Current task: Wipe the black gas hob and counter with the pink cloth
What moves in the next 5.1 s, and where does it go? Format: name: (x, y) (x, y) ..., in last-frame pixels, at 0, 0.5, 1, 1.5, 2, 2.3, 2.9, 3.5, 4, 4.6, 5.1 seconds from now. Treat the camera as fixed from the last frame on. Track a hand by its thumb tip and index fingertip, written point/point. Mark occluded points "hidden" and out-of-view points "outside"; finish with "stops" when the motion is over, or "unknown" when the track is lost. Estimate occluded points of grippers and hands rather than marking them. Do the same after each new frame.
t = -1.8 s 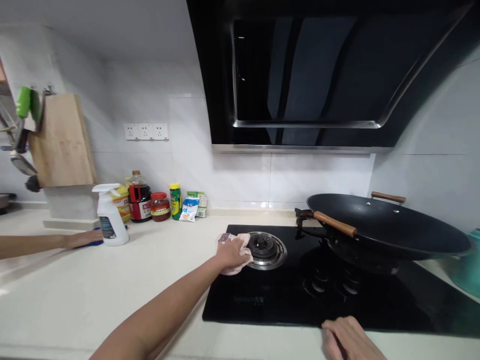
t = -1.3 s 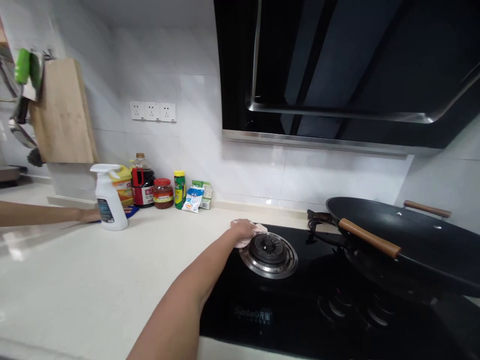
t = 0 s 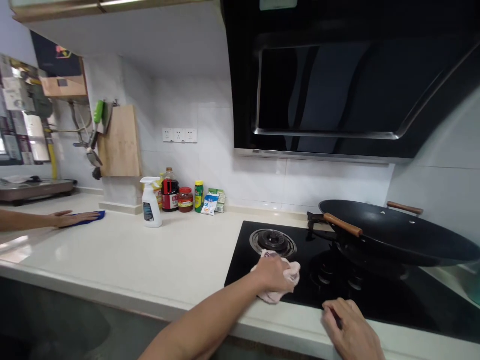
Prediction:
pink cloth: (278, 277) (276, 284) (288, 294) (311, 288) (268, 298) (258, 292) (301, 258) (274, 226) (246, 233) (254, 225) (273, 242)
left hand: (296, 291)/(290, 274) (272, 281)/(274, 253) (227, 258)/(231, 258) (229, 259)/(233, 260) (230, 260)/(233, 261) (229, 261)/(232, 262) (236, 263)/(237, 254) (240, 271)/(239, 260) (239, 271)/(239, 258) (238, 272)/(238, 260) (236, 267)/(238, 257)
right hand: (325, 310)/(325, 312) (280, 297)/(280, 265) (283, 306)/(280, 286) (322, 261)/(305, 259) (287, 270)/(287, 257) (259, 285)/(259, 273) (298, 248)/(292, 244) (278, 228)/(273, 223) (253, 243)/(243, 235) (248, 224)/(249, 220) unknown

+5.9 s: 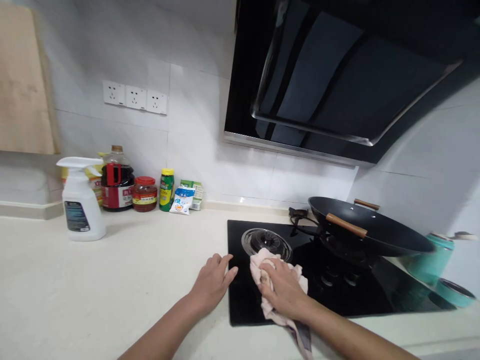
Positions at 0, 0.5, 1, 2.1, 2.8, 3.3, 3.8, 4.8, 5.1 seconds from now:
pink cloth: (279, 291) (235, 239) (241, 275) (299, 252) (298, 266) (338, 308) (383, 291) (304, 263) (317, 256)
left hand: (234, 267)/(233, 258) (219, 256)/(220, 248) (217, 255)/(217, 248) (228, 262)/(226, 271) (229, 265)/(226, 270) (226, 291)/(223, 294) (228, 323)/(221, 310) (227, 318)/(219, 321) (224, 312)/(216, 315)
right hand: (262, 286)/(259, 272) (222, 231)/(224, 226) (224, 267)/(223, 262) (297, 240)/(293, 235) (287, 256)/(287, 249) (338, 311)/(329, 292) (387, 304)/(374, 279) (305, 249)/(296, 244) (322, 252)/(313, 245)

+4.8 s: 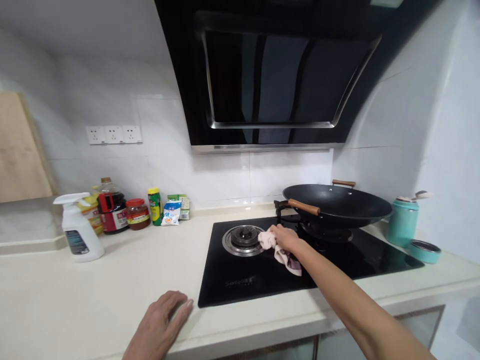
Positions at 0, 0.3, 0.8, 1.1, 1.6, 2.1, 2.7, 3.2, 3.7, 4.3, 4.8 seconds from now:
pink cloth: (279, 250) (292, 243) (293, 243) (290, 238) (269, 246) (261, 272) (290, 281) (292, 276) (286, 291) (220, 324) (236, 318)
left hand: (191, 302)/(190, 307) (188, 297)/(188, 303) (189, 302)/(186, 305) (190, 303)/(187, 304) (188, 301)/(185, 304) (188, 299)/(185, 303) (272, 271)/(270, 256) (287, 305)/(286, 285) (295, 307)/(283, 277) (184, 317)/(181, 285) (264, 340)/(249, 287)
right hand: (278, 238)/(272, 234) (295, 238)/(290, 232) (311, 259)/(299, 247) (306, 253)/(296, 240) (268, 261)/(270, 254) (266, 298)/(266, 250) (320, 293)/(319, 290) (311, 251)/(304, 253) (301, 284)/(297, 285) (249, 324)/(251, 314) (266, 323)/(258, 321)

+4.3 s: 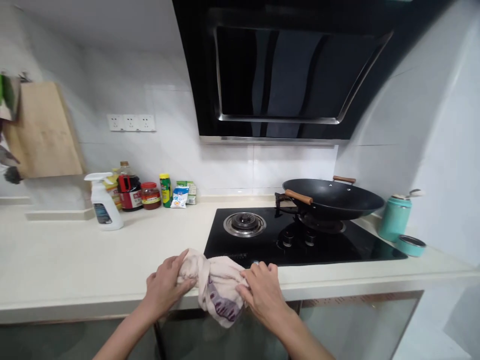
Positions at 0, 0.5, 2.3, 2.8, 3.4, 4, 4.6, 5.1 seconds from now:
pink cloth: (217, 284) (230, 280) hidden (178, 267) (200, 252) (251, 261) (244, 290) (120, 303)
left hand: (187, 276)/(186, 254) (252, 298)/(243, 259) unknown
right hand: (240, 285)/(242, 278) (254, 285)/(247, 284) (291, 266)/(288, 263) (291, 267)/(288, 265) (288, 266)/(287, 265) (289, 258)/(289, 260) (297, 257)/(295, 259) (296, 259)/(295, 262)

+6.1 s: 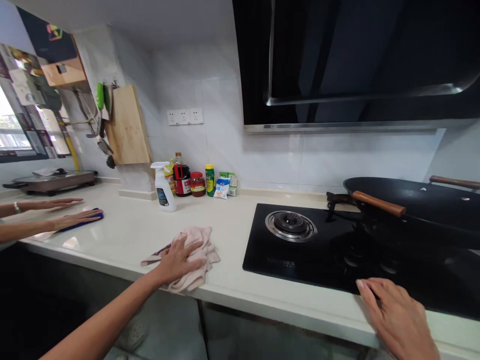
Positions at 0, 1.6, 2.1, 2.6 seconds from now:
right hand: (360, 290)/(359, 289) outside outside outside

